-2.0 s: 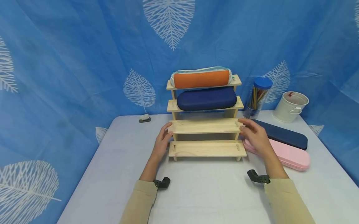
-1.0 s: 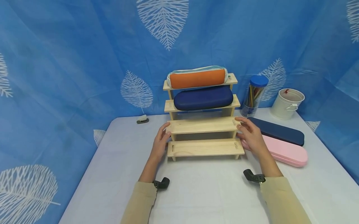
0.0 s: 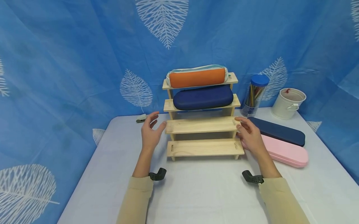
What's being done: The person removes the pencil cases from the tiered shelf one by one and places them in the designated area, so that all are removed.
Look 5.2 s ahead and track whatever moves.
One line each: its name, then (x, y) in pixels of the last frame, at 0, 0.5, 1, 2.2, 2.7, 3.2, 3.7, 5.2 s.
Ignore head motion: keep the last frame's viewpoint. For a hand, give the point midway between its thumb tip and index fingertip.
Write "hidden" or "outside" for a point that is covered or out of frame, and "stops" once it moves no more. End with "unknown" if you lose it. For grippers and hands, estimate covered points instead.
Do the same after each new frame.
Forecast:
navy blue hard-shell pencil case: (203, 98) (203, 98) (203, 98) (204, 98) (202, 100) (201, 102) (197, 105) (182, 108)
left hand: (163, 116) (171, 108) (181, 101) (186, 101) (185, 103) (182, 105) (177, 107) (161, 112)

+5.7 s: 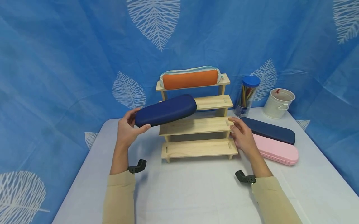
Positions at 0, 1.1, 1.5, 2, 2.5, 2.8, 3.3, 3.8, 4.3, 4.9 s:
navy blue hard-shell pencil case: (165, 111) (150, 115) (144, 116) (139, 118) (133, 120) (131, 121) (134, 123) (135, 125) (136, 127) (138, 129)
left hand: (146, 116) (130, 123) (124, 125) (120, 127) (115, 130) (114, 132) (117, 133) (119, 134) (120, 135) (121, 137)

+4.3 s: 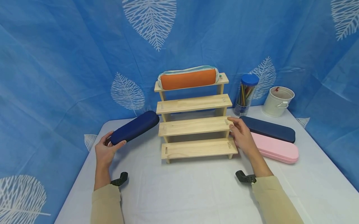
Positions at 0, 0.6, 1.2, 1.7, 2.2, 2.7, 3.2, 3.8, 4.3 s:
navy blue hard-shell pencil case: (135, 128) (137, 130) (137, 132) (138, 134) (139, 133) (138, 133) (139, 134) (142, 130) (142, 130)
left hand: (119, 136) (120, 138) (122, 138) (124, 140) (124, 140) (123, 140) (118, 136) (116, 133) (122, 125)

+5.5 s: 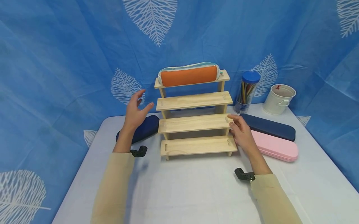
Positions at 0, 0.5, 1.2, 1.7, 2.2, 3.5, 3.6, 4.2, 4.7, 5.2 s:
orange zippered pencil pouch: (189, 74) (189, 74) (189, 74) (189, 74) (189, 74) (183, 77) (182, 77) (176, 82) (172, 82) (165, 85)
left hand: (149, 96) (156, 89) (161, 81) (164, 76) (168, 73) (161, 83) (160, 84) (152, 91) (149, 92) (141, 96)

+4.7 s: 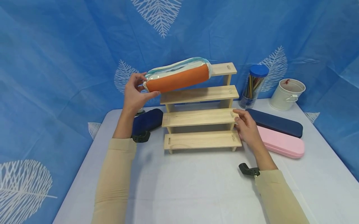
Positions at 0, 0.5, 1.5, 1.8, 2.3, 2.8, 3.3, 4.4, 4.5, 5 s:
orange zippered pencil pouch: (177, 76) (169, 79) (152, 87) (147, 89) (145, 95) (140, 107) (136, 116) (134, 128) (134, 129) (137, 134)
left hand: (153, 86) (145, 90) (130, 100) (125, 103) (124, 109) (118, 121) (115, 129) (114, 143) (115, 144) (117, 149)

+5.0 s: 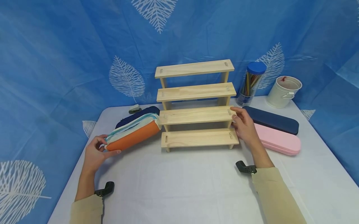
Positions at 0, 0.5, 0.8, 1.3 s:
orange zippered pencil pouch: (133, 133) (133, 136) (132, 140) (135, 141)
left hand: (113, 147) (112, 151) (110, 154) (114, 155)

